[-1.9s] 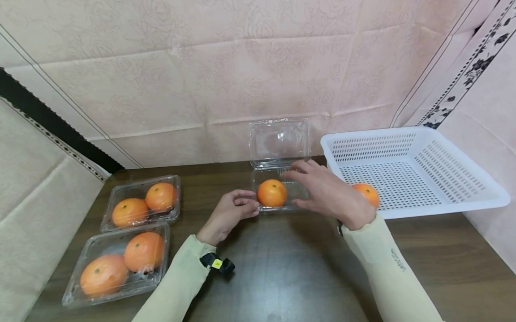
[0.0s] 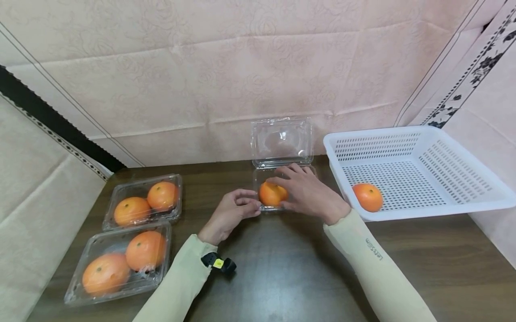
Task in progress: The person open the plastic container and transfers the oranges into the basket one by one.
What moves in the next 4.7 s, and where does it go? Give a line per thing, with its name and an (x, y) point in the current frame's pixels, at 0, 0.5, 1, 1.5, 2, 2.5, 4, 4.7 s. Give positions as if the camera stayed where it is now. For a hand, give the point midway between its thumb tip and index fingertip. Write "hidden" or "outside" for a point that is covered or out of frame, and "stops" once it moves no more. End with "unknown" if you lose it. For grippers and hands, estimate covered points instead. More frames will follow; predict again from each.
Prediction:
orange: (273, 192) (274, 193) (275, 194) (277, 194) (278, 193) (281, 191) (286, 190) (290, 189)
right hand: (272, 195) (269, 198) (269, 198) (271, 198) (272, 197) (275, 195) (279, 193) (283, 194)

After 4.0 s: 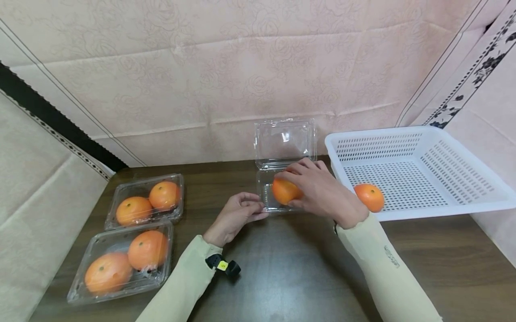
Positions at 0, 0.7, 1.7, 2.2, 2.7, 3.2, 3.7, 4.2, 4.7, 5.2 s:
orange: (287, 190) (291, 189) (302, 187) (309, 187) (319, 185) (327, 183) (332, 184) (339, 183) (345, 181) (354, 180)
right hand: (280, 193) (284, 194) (296, 192) (302, 190) (311, 188) (317, 187) (323, 186) (330, 187) (337, 183) (346, 182)

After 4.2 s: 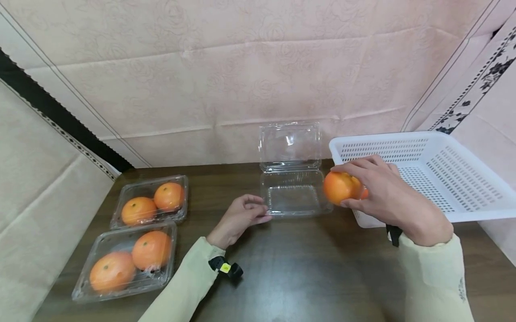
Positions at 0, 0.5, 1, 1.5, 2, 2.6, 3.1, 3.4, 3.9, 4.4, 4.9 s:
orange: (343, 187) (349, 185) (359, 184) (369, 184) (376, 186) (381, 192) (381, 196) (381, 198) (378, 202) stops
right hand: (334, 190) (341, 187) (351, 186) (359, 184) (367, 186) (372, 190) (372, 194) (371, 195) (371, 197) (361, 192) (351, 197)

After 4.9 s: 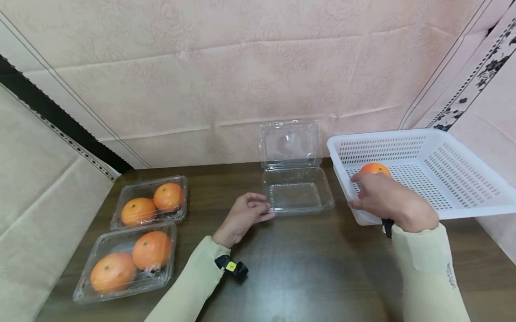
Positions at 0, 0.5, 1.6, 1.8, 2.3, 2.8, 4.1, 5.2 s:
clear plastic clamshell container: (294, 171) (301, 164) (305, 158) stops
left hand: (266, 203) (272, 194) (272, 177) (268, 178) (258, 193) (233, 219) (104, 263) (83, 279)
right hand: (349, 195) (350, 199) (340, 188) (334, 184) (302, 184) (265, 197) (191, 236) (172, 254)

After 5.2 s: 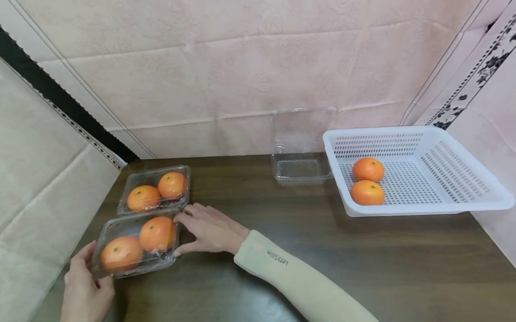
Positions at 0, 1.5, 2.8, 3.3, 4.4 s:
clear plastic clamshell container with two oranges: (138, 244) (183, 236) (229, 225) (248, 220) (282, 213)
left hand: (92, 259) (151, 255) (202, 235) (222, 230) (255, 218)
right hand: (173, 239) (216, 232) (261, 222) (282, 219) (316, 222)

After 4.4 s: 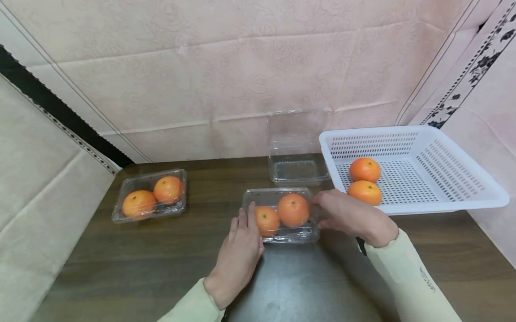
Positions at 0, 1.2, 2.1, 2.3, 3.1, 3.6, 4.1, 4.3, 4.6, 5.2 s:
clear plastic clamshell container with two oranges: (280, 216) (284, 213) (282, 212) (282, 211) (283, 202) (285, 197) stops
right hand: (315, 224) (316, 222) (317, 209) (316, 203) (313, 177) (304, 191) (302, 198) (300, 201) (296, 210) (297, 216)

